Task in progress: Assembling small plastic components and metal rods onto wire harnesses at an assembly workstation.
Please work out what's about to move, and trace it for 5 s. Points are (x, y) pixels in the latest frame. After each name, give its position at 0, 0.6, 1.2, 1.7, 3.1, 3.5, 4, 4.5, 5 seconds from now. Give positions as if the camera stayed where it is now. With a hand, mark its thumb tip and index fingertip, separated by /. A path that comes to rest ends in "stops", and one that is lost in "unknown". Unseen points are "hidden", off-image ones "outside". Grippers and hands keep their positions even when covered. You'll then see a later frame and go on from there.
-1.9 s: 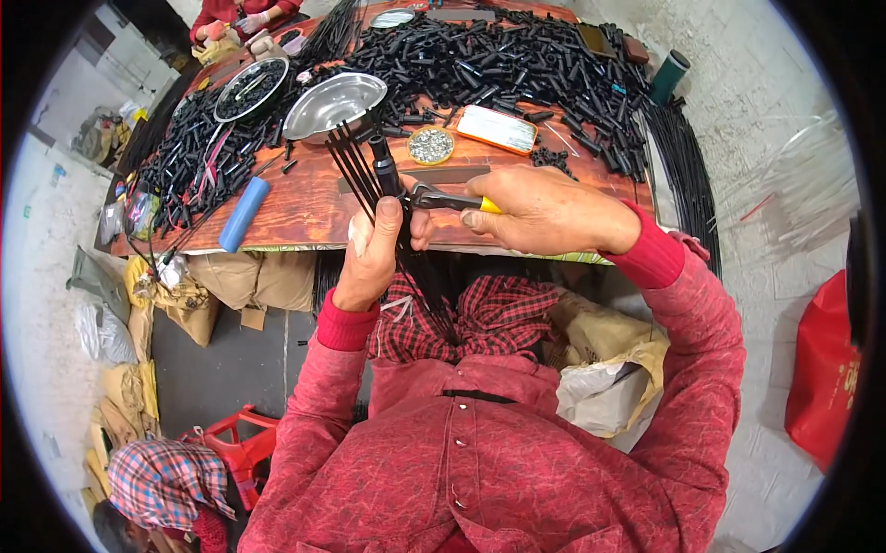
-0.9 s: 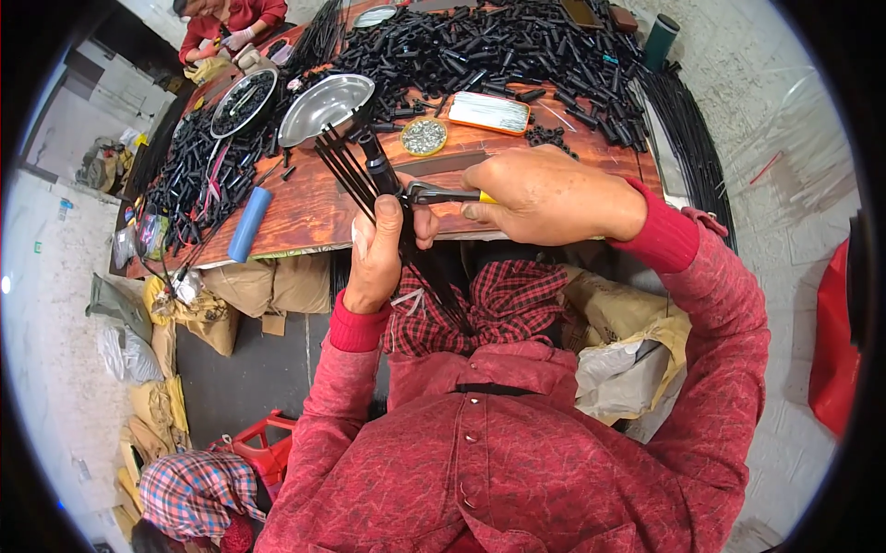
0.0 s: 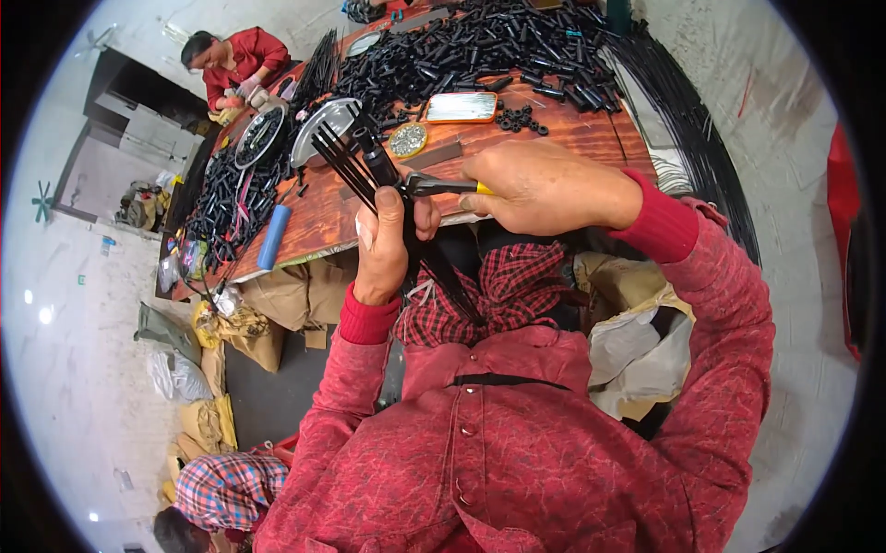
bundle of black umbrella ribs: (407, 229) (407, 221) (398, 211) (376, 214) (377, 216) (375, 220) (377, 215) (390, 222) (342, 193)
yellow-handled pliers: (475, 188) (474, 186) (461, 177) (476, 134) (429, 169) (425, 181) (426, 180) (454, 173) (490, 166)
left hand: (384, 189)/(418, 186) (381, 180)/(417, 182) (370, 173)/(400, 178) (353, 181)/(390, 174) (364, 181)/(390, 175) (351, 183)/(390, 178) (345, 176)/(395, 173) (363, 187)/(395, 183) (338, 193)/(383, 193)
right hand: (472, 205)/(489, 191) (469, 203)/(485, 200) (433, 194)/(399, 166) (463, 145)/(465, 143) (439, 179)/(454, 173) (429, 188)/(447, 193) (426, 186)/(447, 203) (454, 184)/(459, 191) (498, 189)/(498, 171)

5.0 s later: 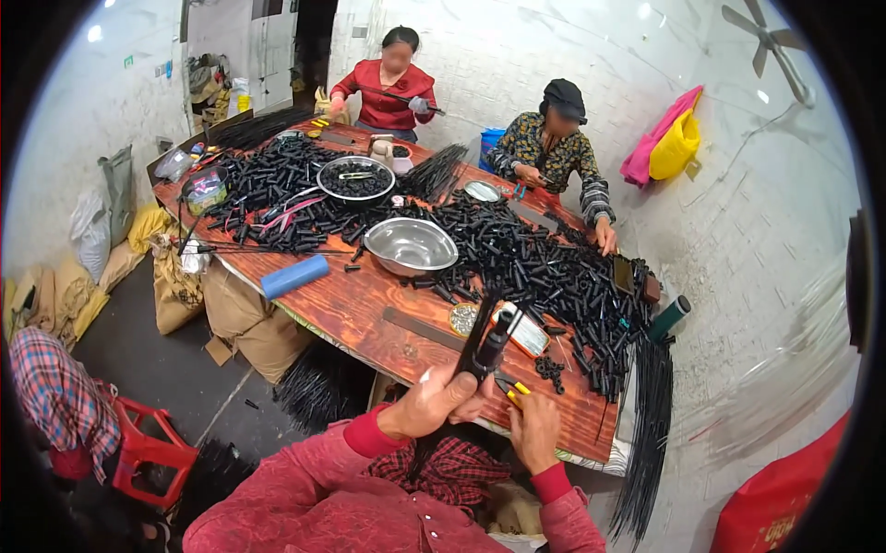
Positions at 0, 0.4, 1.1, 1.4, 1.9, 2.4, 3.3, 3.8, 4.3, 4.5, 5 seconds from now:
bundle of black umbrella ribs: (464, 371) (425, 349) (376, 355) (440, 453) (487, 441) (482, 422) (484, 411) (492, 411) stops
left hand: (472, 376)/(487, 393) (403, 329)/(444, 361) (264, 260)/(329, 272) (373, 343)/(396, 357) (434, 460)/(448, 468) (432, 454)/(436, 473) (517, 369)/(519, 334) (513, 376)/(515, 315) (506, 383)/(509, 352) stops
right hand: (510, 410)/(520, 399) (433, 479)/(430, 472) (420, 468)/(425, 450) (459, 502)/(478, 450) (484, 430)/(468, 450) (470, 405)/(462, 433) (470, 411)/(476, 393) (528, 370)/(521, 355) (530, 371)/(521, 369) (538, 372)/(519, 373) (504, 396)/(513, 373)

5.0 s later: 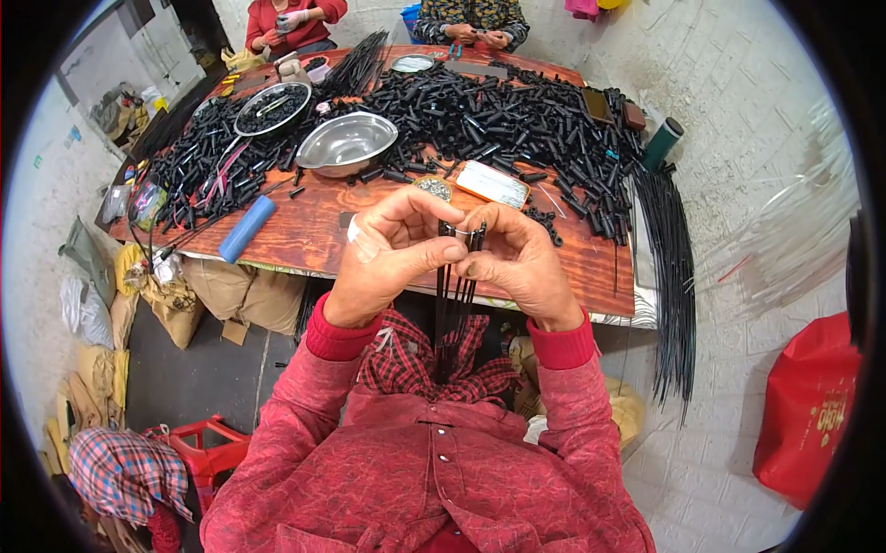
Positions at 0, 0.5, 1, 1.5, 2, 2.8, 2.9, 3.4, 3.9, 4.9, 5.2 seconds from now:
bundle of black umbrella ribs: (453, 301) (447, 305) (444, 308) (436, 321) (427, 306) (449, 276) (451, 270) (498, 284) (486, 302) (522, 336) (497, 314)
left hand: (457, 253)/(450, 218) (467, 252)/(456, 193) (464, 258)/(453, 220) (433, 315)/(404, 288) (431, 315)/(407, 286) (447, 281)/(432, 249) (452, 274)/(435, 246) (498, 271)/(491, 240) (492, 219)/(501, 214) (541, 244)/(536, 237) (494, 175)/(510, 173)
right hand: (463, 271)/(467, 238) (461, 266)/(459, 241) (452, 275)/(450, 241) (419, 332)/(427, 303) (414, 324)/(423, 309) (434, 286)/(446, 283) (440, 284)/(450, 281) (494, 275)/(493, 275) (485, 310)/(485, 300) (527, 314)/(528, 312) (507, 282)/(504, 281)

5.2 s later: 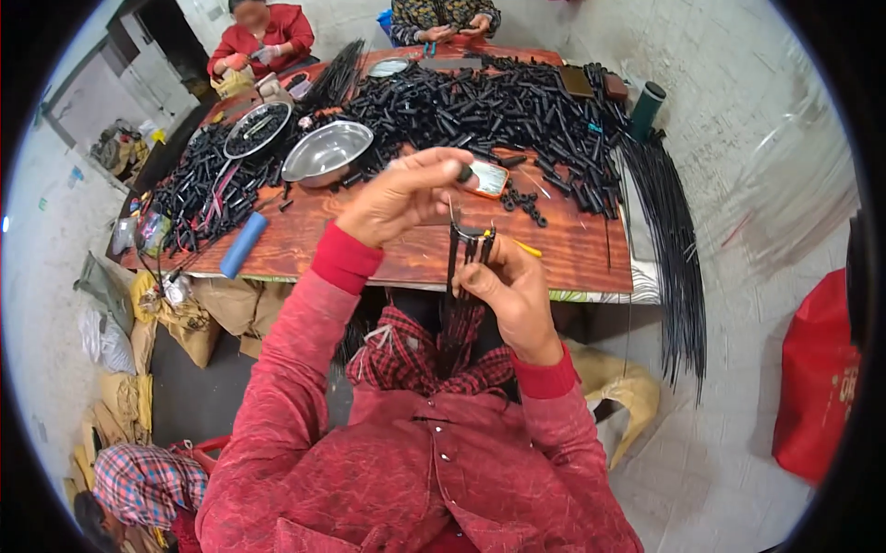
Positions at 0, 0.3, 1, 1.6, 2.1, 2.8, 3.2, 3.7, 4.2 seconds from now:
bundle of black umbrella ribs: (461, 301) (447, 305) (439, 303) stops
small black plastic ring cap: (465, 174) (444, 188) (439, 190) (439, 203) (444, 215) (447, 216) (447, 221) (456, 221) (456, 220)
left hand: (450, 165)/(469, 161) (424, 170)/(454, 169) (425, 176)/(442, 176) (431, 186)/(448, 186) (439, 198)/(448, 192) (436, 199)/(437, 196) (428, 208)/(435, 203) (431, 238)/(449, 187) (441, 244)/(445, 194)
right hand: (466, 268)/(467, 268) (451, 268)/(455, 269) (436, 267)/(439, 264) (439, 265)/(441, 260) (437, 257)/(442, 256) (443, 254)/(443, 253) (447, 254)/(441, 257) (456, 258)/(446, 253) (455, 258)/(442, 241)

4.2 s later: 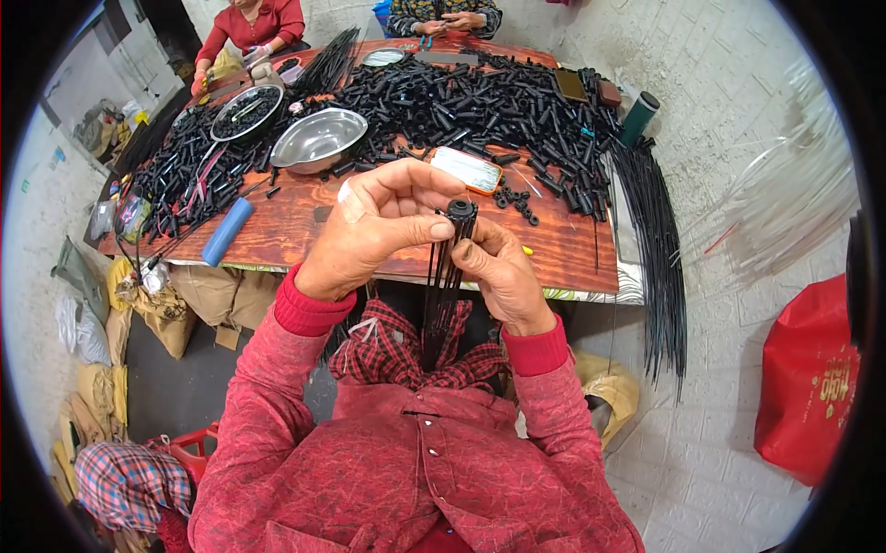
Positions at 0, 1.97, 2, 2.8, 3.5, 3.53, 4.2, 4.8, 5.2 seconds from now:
bundle of black umbrella ribs: (443, 288) (403, 274) (401, 274) (389, 269) stops
small black plastic ring cap: (461, 210) (387, 193) (385, 194) (372, 188) (362, 190) (362, 191) (357, 190) (354, 199) (362, 196)
left hand: (448, 233)/(452, 183) (385, 217)/(390, 183) (384, 217)/(388, 183) (371, 200)/(377, 167) (369, 207)/(372, 170) (368, 207)/(371, 171) (361, 203)/(374, 153) (360, 214)/(367, 181) (372, 214)/(375, 183)
right hand: (457, 248)/(442, 231) (387, 237)/(395, 241) (388, 238)/(395, 241) (379, 230)/(403, 246) (378, 227)/(411, 245) (378, 227)/(411, 248) (368, 222)/(383, 237) (360, 239)/(377, 242) (377, 233)/(381, 232)

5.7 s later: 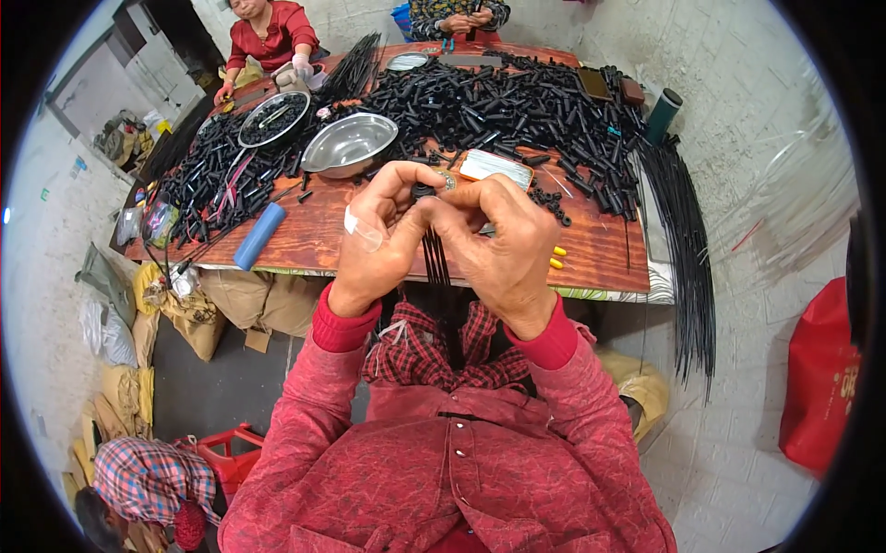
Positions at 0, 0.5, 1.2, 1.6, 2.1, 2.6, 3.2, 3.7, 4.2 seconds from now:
bundle of black umbrella ribs: (438, 271) (439, 270) (446, 274) (450, 279) (437, 275) (433, 275) (427, 291) stops
yellow-handled pliers: (555, 256) (555, 256) (555, 256) (528, 247) (512, 241) (519, 236) (523, 228) (520, 206) (525, 241)
small black plastic ring cap: (422, 192) (425, 193) (438, 196) (444, 199) (427, 196) (422, 194) (425, 207) (430, 203) (434, 209)
left hand: (431, 203)/(436, 176) (438, 206)/(441, 182) (448, 209)/(443, 175) (451, 214)/(460, 199) (418, 197)/(447, 209) (421, 197)/(454, 188) (433, 215)/(464, 195) (443, 212)/(460, 183) (443, 220)/(467, 196)
right hand: (438, 207)/(453, 194) (465, 196)/(450, 200) (483, 195)/(464, 213) (496, 201)/(481, 224) (519, 258)/(532, 243) (522, 240)/(521, 258) (538, 250)/(528, 223) (555, 219)/(537, 192) (527, 262)/(551, 259)

